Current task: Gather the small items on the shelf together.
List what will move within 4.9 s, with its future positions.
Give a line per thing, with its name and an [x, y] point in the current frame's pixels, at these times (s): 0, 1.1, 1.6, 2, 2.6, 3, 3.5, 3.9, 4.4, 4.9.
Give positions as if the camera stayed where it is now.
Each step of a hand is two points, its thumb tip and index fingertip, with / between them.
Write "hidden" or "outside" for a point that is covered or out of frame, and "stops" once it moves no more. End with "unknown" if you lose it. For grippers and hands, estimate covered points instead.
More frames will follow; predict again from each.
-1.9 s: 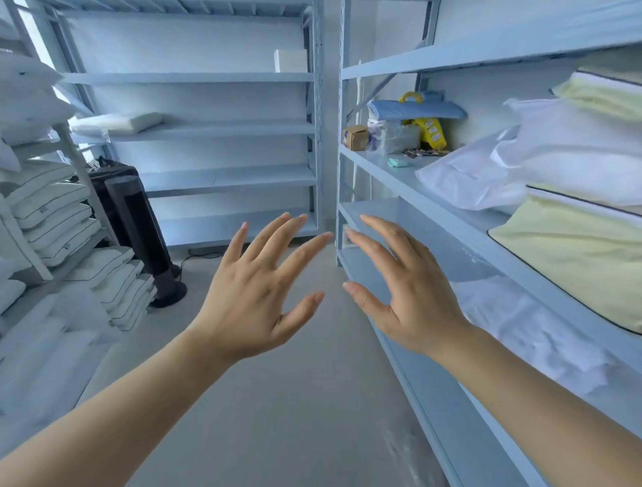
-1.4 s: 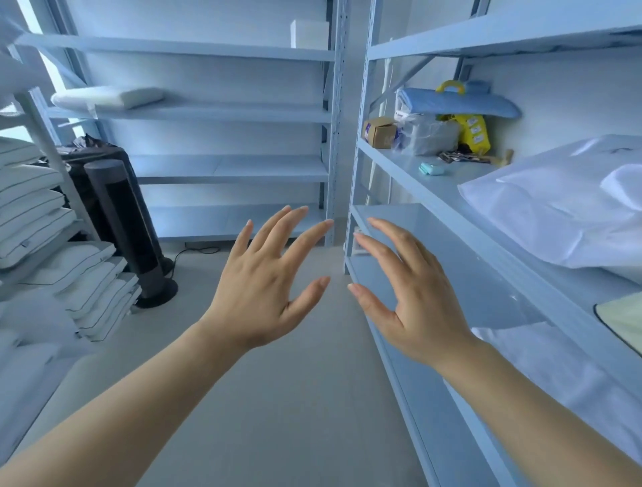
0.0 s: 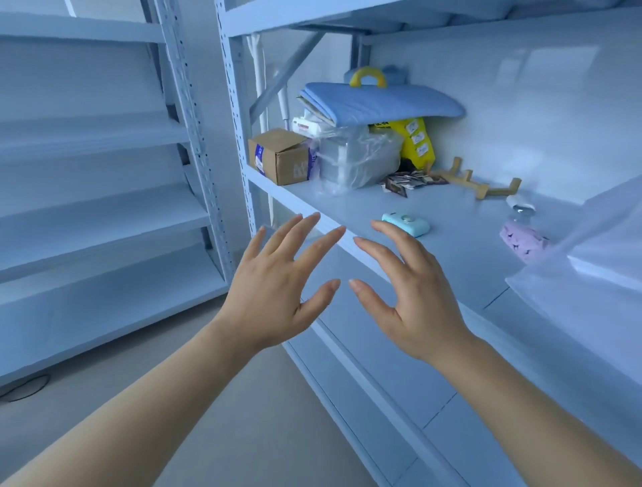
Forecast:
mint green power bank: [406, 224] [406, 224] [406, 224] [438, 205] [447, 202] [448, 199] [445, 196] [446, 196] [442, 189] [442, 189]
pink tissue pack: [526, 241] [526, 241] [526, 241] [526, 241] [526, 241] [534, 243] [493, 212] [493, 217] [483, 223] [485, 230]
left hand: [336, 276]/[340, 228] [413, 200]/[427, 180] [426, 231]/[439, 217] [448, 220]/[452, 210] [454, 219]/[463, 203] [447, 220]/[451, 205] [448, 221]/[452, 207] [446, 215]/[455, 206] [462, 199]/[471, 191] [480, 191]/[490, 184]
right hand: [355, 274]/[358, 240] [425, 192]/[439, 183] [445, 206]/[460, 198] [462, 214]/[475, 208] [476, 224]/[483, 211] [489, 233]/[503, 217] [482, 232]/[479, 212] [476, 228]/[472, 217] [482, 206]/[483, 202] [501, 196]/[507, 190]

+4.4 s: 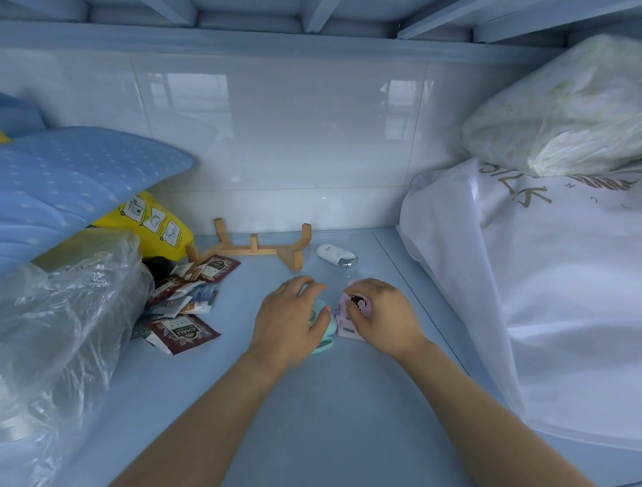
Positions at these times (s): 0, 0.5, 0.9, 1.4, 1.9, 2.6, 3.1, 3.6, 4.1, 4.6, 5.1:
pink tissue pack: [353, 314] [357, 319] [357, 319] [357, 319] [357, 319] [357, 319] [371, 300] [372, 297] [377, 297] [409, 303] [377, 305]
small white and silver device: [337, 255] [337, 255] [337, 255] [338, 260] [344, 257] [341, 297] [350, 304] [345, 311] [342, 308] [353, 288] [361, 301]
left hand: [326, 306]/[322, 286] [329, 278]/[327, 261] [330, 279]/[326, 264] [323, 280]/[320, 267] [327, 303]/[325, 292] [315, 336]/[307, 300] [342, 363]/[313, 307] [339, 351]/[325, 321] [337, 348]/[331, 322] [334, 347]/[329, 328] [334, 350]/[329, 323]
right hand: [352, 302]/[346, 293] [348, 270]/[345, 258] [335, 275]/[335, 252] [336, 277]/[339, 255] [350, 264]/[343, 260] [341, 313]/[338, 298] [345, 319]/[346, 300] [346, 328]/[340, 309] [340, 320]/[341, 294] [354, 304]/[360, 274] [347, 316]/[359, 299]

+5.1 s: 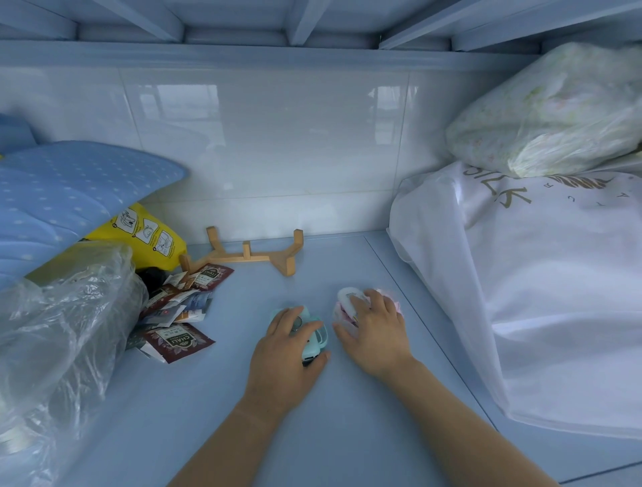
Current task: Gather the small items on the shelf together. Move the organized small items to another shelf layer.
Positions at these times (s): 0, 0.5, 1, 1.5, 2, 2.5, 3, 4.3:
mint green power bank: [307, 334] [310, 325] [329, 338] [378, 387] [349, 464] hidden hidden hidden
pink tissue pack: [367, 307] [377, 306] [379, 316] [396, 336] [378, 371] hidden hidden hidden
small white and silver device: [352, 304] [351, 300] [348, 314] [356, 341] [331, 389] hidden hidden hidden
left hand: [326, 353]/[321, 326] [324, 343]/[325, 338] [323, 378]/[325, 358] [331, 394]/[342, 358] outside/[313, 445] unknown
right hand: [338, 319]/[350, 302] [346, 331]/[347, 297] [367, 347]/[337, 323] [379, 374]/[346, 353] [363, 401]/[322, 376] unknown

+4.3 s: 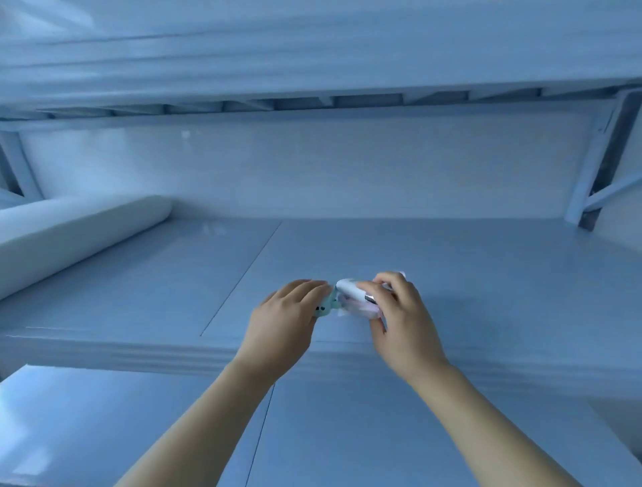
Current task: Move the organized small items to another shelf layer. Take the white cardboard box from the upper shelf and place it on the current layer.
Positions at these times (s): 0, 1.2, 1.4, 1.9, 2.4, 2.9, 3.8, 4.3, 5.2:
mint green power bank: [324, 301] [301, 274] [299, 275] [299, 271] [292, 262] [282, 270] stops
pink tissue pack: [363, 303] [333, 266] [332, 260] [335, 260] [336, 259] [327, 255] stops
small white and silver device: [354, 291] [319, 259] [322, 259] [322, 261] [322, 260] [355, 248] [356, 266] stops
left hand: [309, 320]/[326, 296] [303, 280]/[304, 259] [303, 280]/[304, 258] [306, 274]/[309, 259] [312, 280]/[318, 271] [314, 260]/[318, 262] [345, 259]/[342, 256] [451, 245]/[438, 236] outside
right hand: [383, 317]/[359, 290] [324, 275]/[319, 258] [320, 264]/[316, 255] [322, 267]/[319, 256] [316, 269]/[319, 261] [355, 257]/[356, 247] [362, 256]/[371, 249] [461, 246]/[468, 232] outside

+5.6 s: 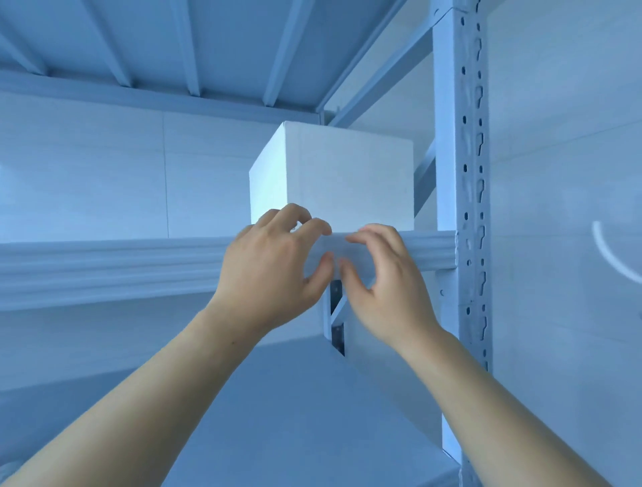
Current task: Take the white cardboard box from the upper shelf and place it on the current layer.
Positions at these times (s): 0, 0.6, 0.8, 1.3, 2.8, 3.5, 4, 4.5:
white cardboard box: [333, 183] [333, 183] [330, 198] [332, 196] [325, 205] [309, 299] [279, 434] outside
left hand: [326, 250]/[322, 235] [342, 173]/[338, 153] [347, 163]/[343, 129] [342, 141]/[330, 129] [269, 218]/[233, 190] unknown
right hand: [342, 256]/[346, 236] [356, 172]/[363, 156] [351, 166]/[362, 135] [354, 151]/[361, 125] [311, 270]/[354, 190] unknown

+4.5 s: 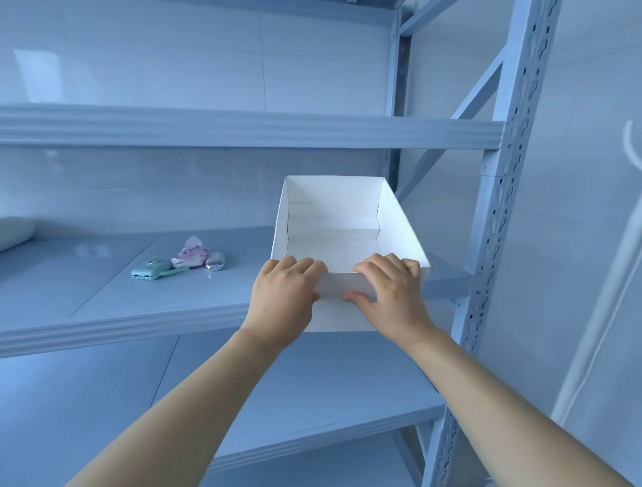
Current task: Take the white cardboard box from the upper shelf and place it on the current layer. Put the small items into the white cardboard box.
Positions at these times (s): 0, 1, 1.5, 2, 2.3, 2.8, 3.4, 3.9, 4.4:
white cardboard box: [344, 251] [311, 248] stops
left hand: [307, 300]/[313, 281] [312, 253]/[302, 229] [312, 244]/[298, 221] [296, 234]/[291, 214] [251, 245]/[247, 230] [190, 260]/[188, 249] [185, 268]/[190, 255] [178, 268]/[185, 263] [178, 261]/[185, 255]
right hand: [344, 293]/[357, 274] [317, 247]/[319, 224] [330, 243]/[326, 220] [308, 237]/[304, 224] [269, 249]/[262, 239] [200, 260]/[192, 249] [195, 262]/[195, 254] [198, 268]/[203, 251] [213, 260]/[213, 252]

